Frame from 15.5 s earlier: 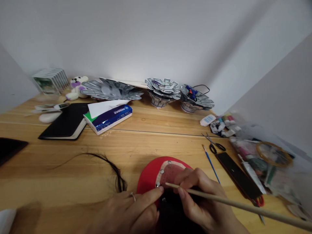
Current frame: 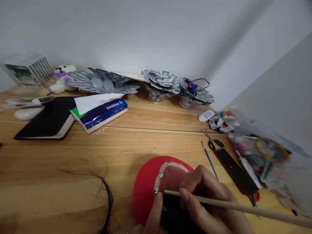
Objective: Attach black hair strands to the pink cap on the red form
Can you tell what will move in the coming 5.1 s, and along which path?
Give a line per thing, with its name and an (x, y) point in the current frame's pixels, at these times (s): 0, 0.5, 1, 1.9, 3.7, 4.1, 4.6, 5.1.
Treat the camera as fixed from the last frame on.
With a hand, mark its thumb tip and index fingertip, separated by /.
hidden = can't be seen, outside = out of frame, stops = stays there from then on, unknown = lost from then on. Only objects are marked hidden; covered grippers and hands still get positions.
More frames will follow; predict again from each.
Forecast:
long wooden stick: (234, 206) (244, 203) (252, 203) (244, 187) (236, 181) (224, 177) (242, 195) (244, 199)
bundle of black hair strands: hidden (107, 195) (106, 191) (105, 188) (96, 200) (120, 233) outside outside
right hand: (182, 186)/(188, 201) (181, 185)/(185, 200) (181, 185)/(187, 200) (180, 179)/(183, 199) (186, 180)/(187, 202) (181, 180)/(185, 197) (182, 185)/(179, 205) (180, 187)/(178, 207)

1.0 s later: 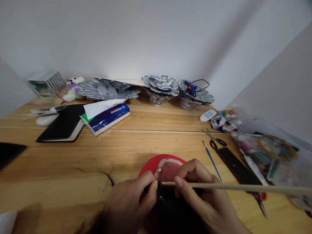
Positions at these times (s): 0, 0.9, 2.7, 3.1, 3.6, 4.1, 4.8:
long wooden stick: (232, 187) (228, 175) (220, 169) (211, 166) (225, 181) (227, 184) (214, 171)
bundle of black hair strands: (112, 183) (111, 182) (104, 192) (124, 215) (117, 217) (116, 225) (118, 219)
left hand: (152, 182)/(149, 196) (146, 192)/(146, 202) (146, 193)/(152, 200) (146, 171)/(154, 182) (143, 166)/(139, 187) (145, 172)/(138, 196) (143, 169)/(135, 191)
right hand: (175, 175)/(179, 187) (174, 171)/(177, 187) (178, 170)/(180, 190) (174, 170)/(178, 186) (175, 175)/(174, 193) (173, 177)/(172, 194) (175, 171)/(175, 189)

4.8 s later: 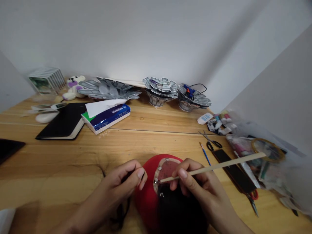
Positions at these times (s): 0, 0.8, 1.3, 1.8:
long wooden stick: (212, 168) (212, 161) (227, 167) (239, 160)
bundle of black hair strands: (121, 213) (121, 221) (100, 207) (78, 192)
left hand: (145, 167)/(136, 188) (153, 179)/(146, 199) unknown
right hand: (176, 168)/(175, 185) (176, 166)/(178, 188) (179, 165)/(177, 183) (180, 158)/(177, 171)

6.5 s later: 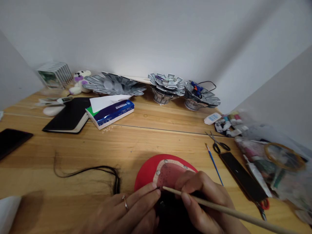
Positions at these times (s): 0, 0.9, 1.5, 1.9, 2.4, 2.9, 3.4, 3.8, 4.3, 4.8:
long wooden stick: (232, 213) (235, 182) (228, 176) (228, 176) (226, 174) (219, 170) (232, 182) (236, 191) (229, 178) (235, 189)
bundle of black hair strands: hidden (111, 178) (111, 177) (112, 178) (120, 179) (119, 179) (119, 178) (120, 179) (108, 176) (104, 177)
right hand: (181, 191)/(187, 205) (181, 178)/(187, 191) (179, 174)/(183, 185) (179, 172)/(181, 182) (177, 172)/(179, 181) (177, 171)/(182, 184) (179, 180)/(182, 191) (181, 181)/(183, 193) (182, 174)/(177, 186) (177, 183)/(174, 197)

